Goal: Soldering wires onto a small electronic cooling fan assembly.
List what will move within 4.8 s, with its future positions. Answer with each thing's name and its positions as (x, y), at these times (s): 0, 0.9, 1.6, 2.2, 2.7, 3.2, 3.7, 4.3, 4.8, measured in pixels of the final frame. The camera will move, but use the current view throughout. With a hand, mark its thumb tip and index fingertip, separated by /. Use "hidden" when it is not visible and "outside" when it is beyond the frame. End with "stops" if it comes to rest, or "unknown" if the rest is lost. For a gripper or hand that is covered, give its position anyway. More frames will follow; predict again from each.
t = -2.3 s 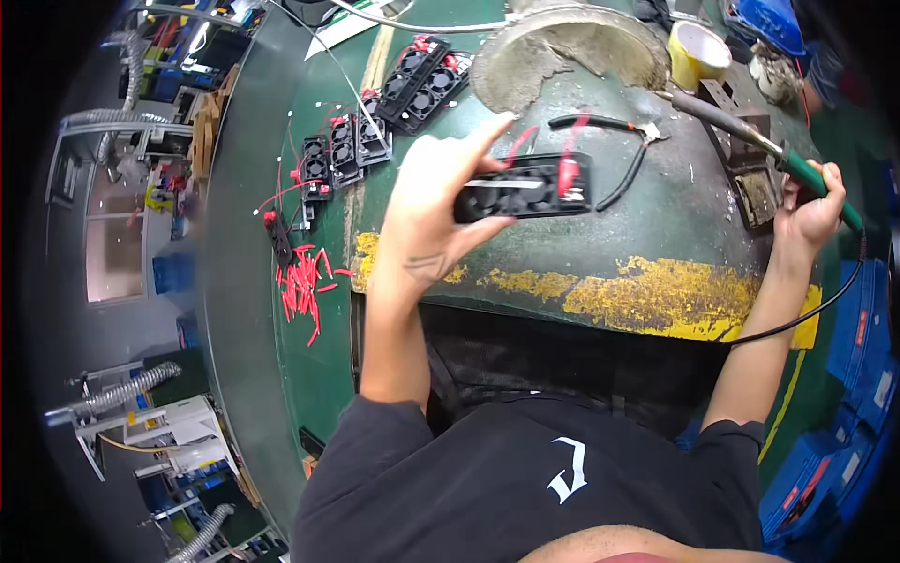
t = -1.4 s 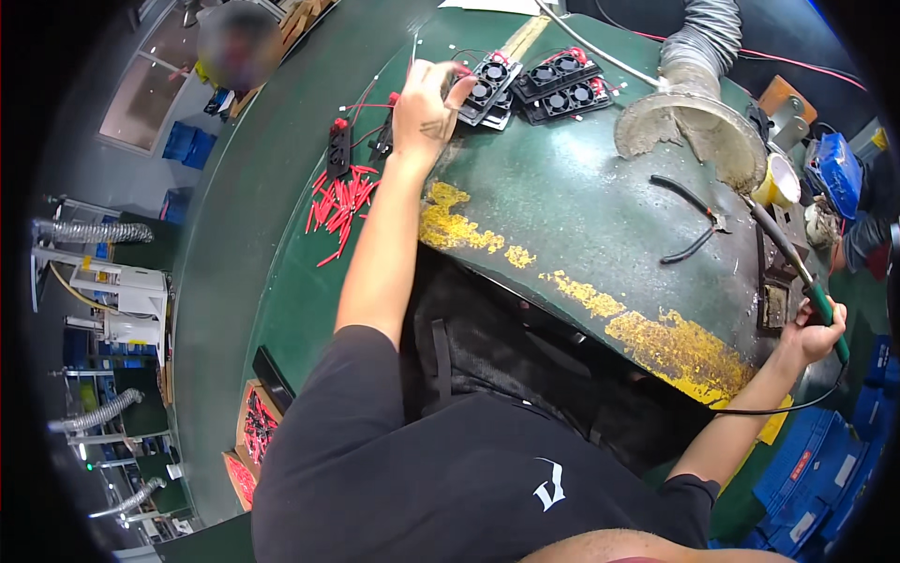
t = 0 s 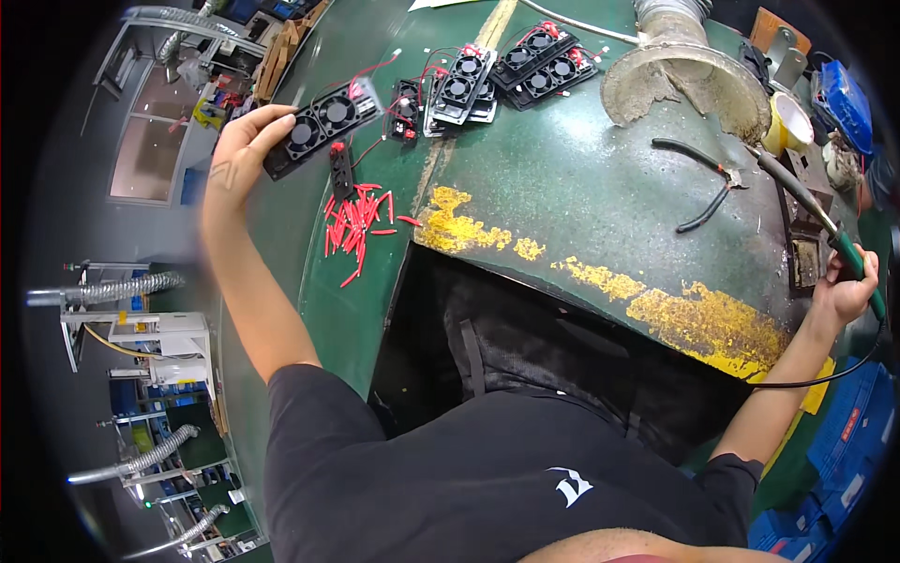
black dual-fan assembly: (321, 125) (669, 169) (655, 179) (682, 167) (690, 165) stops
green-handled soldering iron: (827, 227) (837, 222) (837, 223) (834, 223) (824, 227) (805, 242) stops
silver solder wire: (426, 68) (426, 68) (426, 68) (426, 68) (509, 69) (490, 89) (529, 116) (553, 122) (551, 122)
left hand: (289, 118)/(301, 115) (642, 147)/(637, 136) (620, 133)/(625, 137) (661, 148)/(659, 142) (658, 135)/(659, 116) (647, 123)/(643, 105) (663, 174)/(686, 165) (675, 189)/(697, 177) (676, 190)/(686, 183)
right hand: (864, 258)/(853, 248) (871, 266)/(858, 250) (871, 266)/(859, 249) (869, 270)/(858, 254) (872, 269)/(862, 258) (859, 258)/(847, 260) (863, 259)/(855, 269) (862, 253)/(852, 259) (862, 256)/(854, 259)

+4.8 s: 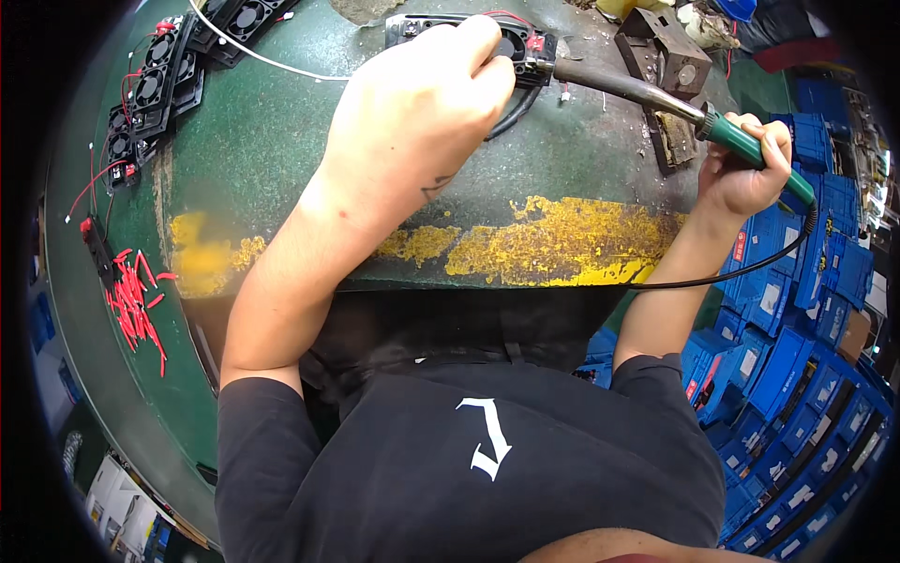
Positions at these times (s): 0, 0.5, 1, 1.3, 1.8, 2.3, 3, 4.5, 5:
silver solder wire: (270, 62) (270, 63) (248, 69) (254, 58) (252, 62) (255, 65) (253, 65) (285, 41) (286, 41)
left hand: (475, 86)/(490, 71) (475, 81)/(506, 57) (466, 63)/(490, 42) (485, 71)/(495, 54) (522, 70)/(532, 55) (484, 75)/(498, 59) (501, 84)/(505, 72) (489, 79)/(517, 60) (488, 79)/(515, 60)
right hand: (769, 137)/(755, 137) (769, 134)/(753, 137) (771, 138)/(763, 148) (768, 135)/(758, 145) (769, 139)/(755, 142) (777, 154)/(758, 151) (775, 168)/(756, 157) (777, 155)/(761, 157) (779, 156)/(763, 159)

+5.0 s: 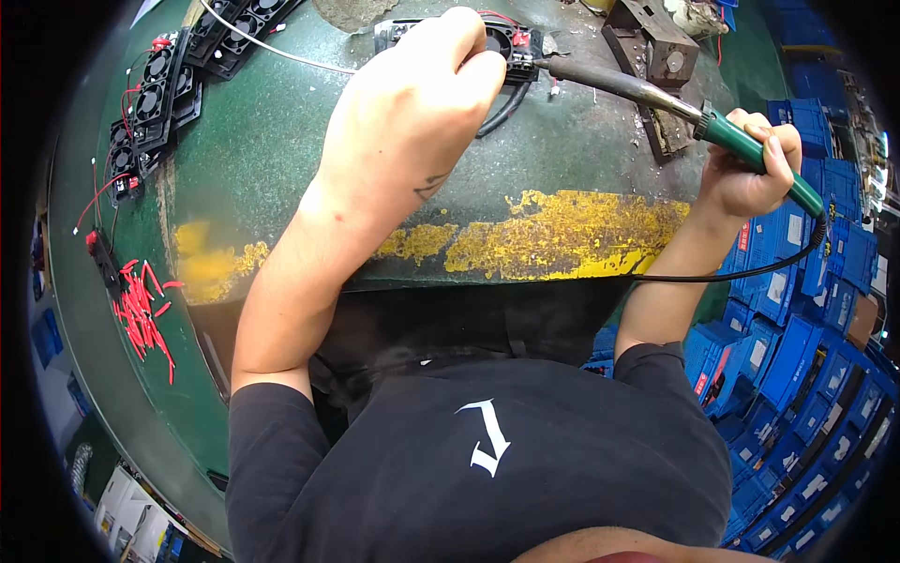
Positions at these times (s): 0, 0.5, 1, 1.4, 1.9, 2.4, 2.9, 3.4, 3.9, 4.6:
green-handled soldering iron: (688, 111) (686, 110) (687, 112) (685, 111) (686, 111) (685, 110) (689, 108) (702, 93) (699, 82) (708, 22)
silver solder wire: (278, 52) (278, 50) (282, 49) (269, 51) (259, 54) (246, 56) (245, 59) (249, 44) (224, 84) (224, 84)
left hand: (476, 78)/(501, 57) (476, 77)/(501, 57) (473, 79)/(497, 60) (486, 69)/(501, 51) (485, 60)/(508, 49) (482, 35)/(495, 23) (478, 31)/(493, 19) (442, 25)/(443, 2) (270, 176)/(275, 146) (176, 292)/(169, 280)

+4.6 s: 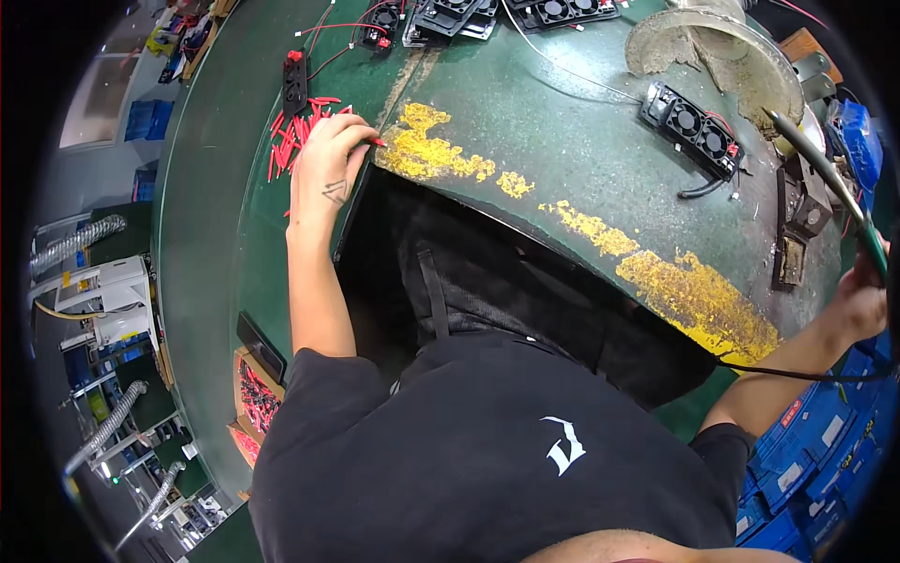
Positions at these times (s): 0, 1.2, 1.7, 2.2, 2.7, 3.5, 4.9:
green-handled soldering iron: (844, 197) (808, 231) stops
short red wire piece: (377, 142) (724, 141) (722, 150) (728, 151) (729, 156) hidden (730, 156)
left hand: (366, 145)/(370, 131) (718, 147)/(727, 134) (717, 143)/(729, 137) (720, 146)/(732, 137) (721, 156)/(733, 144) unknown

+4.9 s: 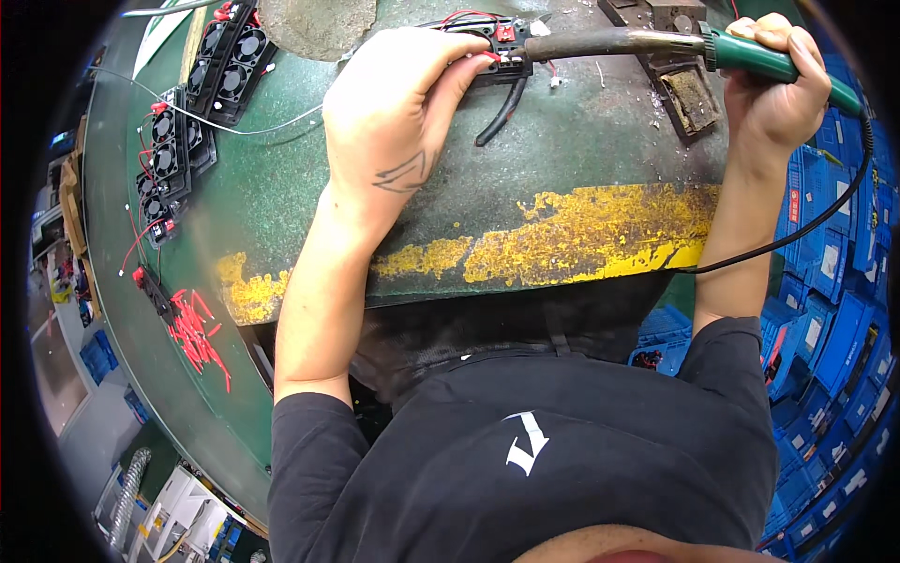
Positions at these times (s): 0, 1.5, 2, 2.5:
green-handled soldering iron: (688, 44) (684, 39) (662, 43) (610, 44)
left hand: (480, 65)/(477, 44) (489, 76)/(487, 60) (496, 71)/(484, 54) (496, 64)/(491, 48)
right hand: (799, 54)/(769, 42) (794, 32)/(781, 39) stops

